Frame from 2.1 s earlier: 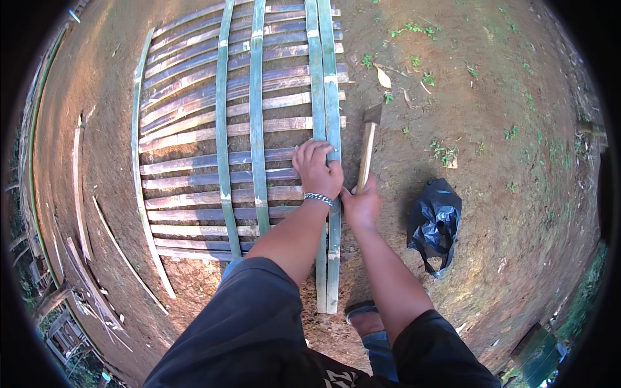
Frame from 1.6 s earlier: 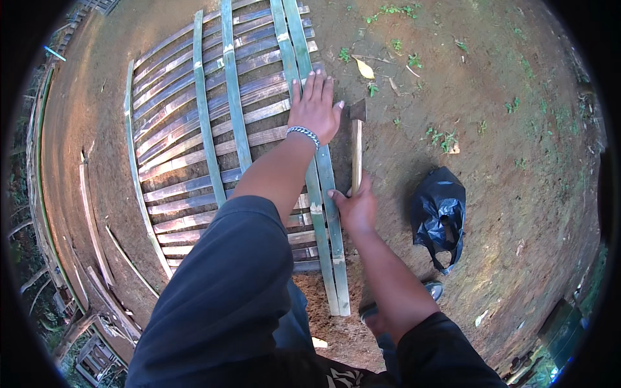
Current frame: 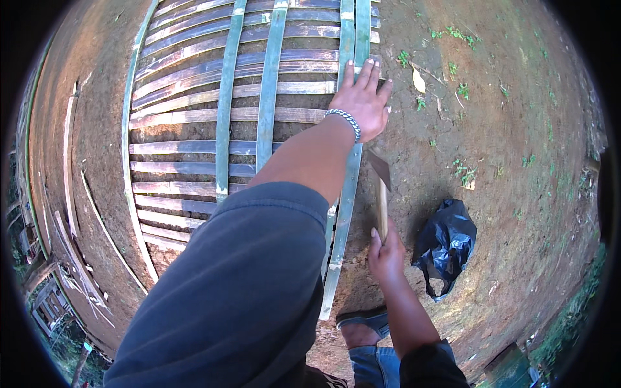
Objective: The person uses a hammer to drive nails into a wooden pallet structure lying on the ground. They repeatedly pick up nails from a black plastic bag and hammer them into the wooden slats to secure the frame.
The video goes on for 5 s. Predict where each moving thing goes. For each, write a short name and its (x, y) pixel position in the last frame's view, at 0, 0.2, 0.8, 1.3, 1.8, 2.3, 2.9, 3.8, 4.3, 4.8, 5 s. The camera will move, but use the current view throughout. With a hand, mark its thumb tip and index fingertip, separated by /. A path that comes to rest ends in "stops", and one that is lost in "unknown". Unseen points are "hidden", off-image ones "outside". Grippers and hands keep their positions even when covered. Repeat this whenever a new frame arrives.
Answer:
hatchet with wooden handle: (382, 194) (381, 206) (374, 192) (388, 195) (385, 192) (377, 190) (387, 205) (391, 210) (323, 241) (333, 233) (345, 208)
right hand: (373, 235)/(384, 216) (371, 239)/(381, 220) (377, 239)/(385, 220) (380, 241)/(389, 220) (389, 242)/(396, 220) (386, 243)/(393, 221) (381, 239)/(388, 221) (382, 247)/(388, 236) (350, 274)/(352, 259) (369, 262)/(371, 246) (375, 250)/(378, 235)

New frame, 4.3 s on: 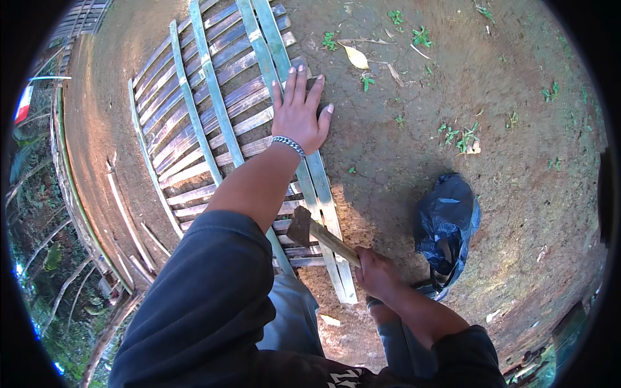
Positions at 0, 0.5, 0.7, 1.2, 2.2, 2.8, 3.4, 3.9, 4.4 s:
hatchet with wooden handle: (325, 238) (321, 237) (337, 208) (359, 174) (371, 174) (388, 168) (381, 164) (357, 232) (374, 212)
left hand: (327, 107)/(319, 77) (327, 112)/(322, 82) (329, 110)/(322, 80) (330, 90)/(295, 61) unknown
right hand: (356, 264)/(356, 250) (365, 254)/(364, 239) (376, 239)/(375, 224) (372, 221)/(378, 204) (378, 221)/(385, 208) (371, 221)/(382, 211) (382, 221)/(392, 211) (385, 272)/(388, 255) (397, 260)/(402, 243)

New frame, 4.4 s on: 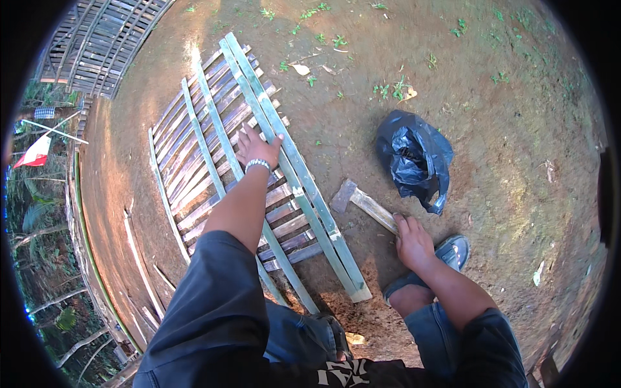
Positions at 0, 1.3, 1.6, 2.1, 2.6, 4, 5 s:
left hand: (282, 138)/(242, 125) (314, 153)/(268, 151) (315, 153)/(269, 150) (299, 147)/(261, 145) (262, 154)/(259, 147) (215, 184)/(212, 172) (216, 187)/(218, 176)
right hand: (399, 238)/(397, 216) (308, 125)/(299, 112) (308, 127)/(299, 116) (306, 126)/(298, 115) (300, 142)/(307, 113) (306, 143)/(305, 115) (310, 139)/(307, 113)

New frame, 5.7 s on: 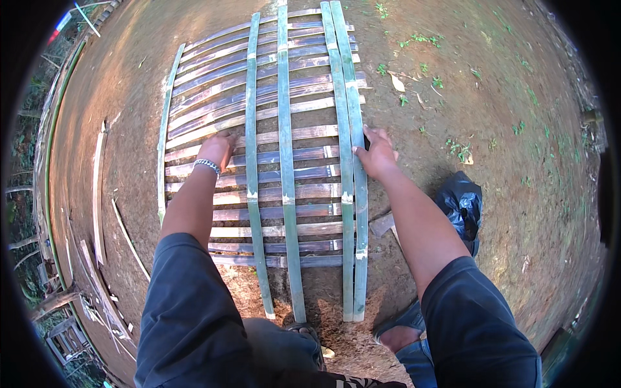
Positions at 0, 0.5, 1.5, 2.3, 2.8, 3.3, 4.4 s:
pale bamboo slat: (268, 137) (268, 137) (266, 141) (285, 131) (343, 106) stops
left hand: (230, 148)/(233, 139) (230, 149)/(232, 141) (230, 149)/(233, 142) (342, 107)/(328, 87) stops
right hand: (355, 150)/(366, 128) (355, 151)/(364, 129) (356, 151)/(365, 129) (351, 154)/(361, 140) (346, 165)/(355, 144) (449, 256)/(449, 245) (442, 219)/(448, 216)

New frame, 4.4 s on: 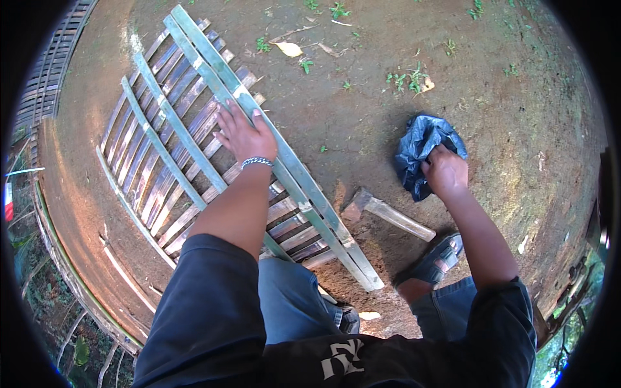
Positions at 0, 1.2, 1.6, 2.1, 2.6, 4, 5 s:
black plastic bag: (429, 151) (440, 154) (435, 151) (436, 133) (372, 80) stops
small metal nail: hidden hidden hidden hidden hidden (351, 156) (285, 136)
left hand: (256, 112)/(227, 103) (387, 156)/(365, 121) (415, 142)/(413, 133) (422, 123)/(414, 112) (326, 53)/(337, 55) (342, 165)/(348, 158) (285, 137)/(283, 138)
right hand: (424, 163)/(430, 156) (453, 176)/(457, 161) (450, 173)/(459, 156) (472, 122)/(464, 117) (420, 72)/(418, 71) (351, 154)/(355, 146) (403, 228)/(411, 208)

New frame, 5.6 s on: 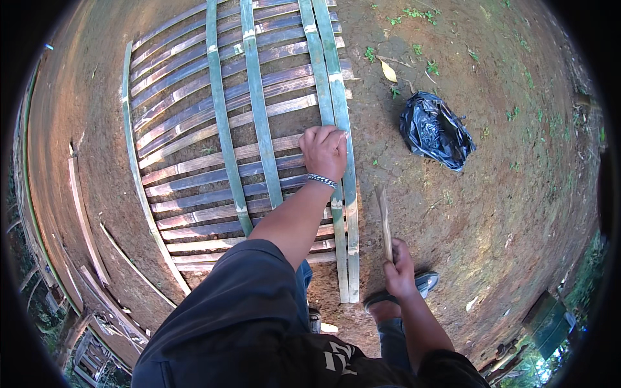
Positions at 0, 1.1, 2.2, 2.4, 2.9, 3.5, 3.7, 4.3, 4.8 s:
hatchet with wooden handle: (385, 223) (374, 162) (377, 188) (370, 187) (398, 167) (370, 160) (399, 151) (393, 164) (415, 198)
left hand: (345, 137)/(345, 136) (344, 139)/(344, 138) (352, 80)/(345, 55) (353, 83)/(349, 57) stops
right hand: (383, 259)/(388, 241) (372, 204)/(381, 182) (372, 227)/(382, 206) (370, 222)/(378, 202) (377, 207)/(387, 185) (380, 203)/(389, 179) (386, 200)/(397, 174) (377, 203)/(386, 187) (375, 201)/(379, 193)

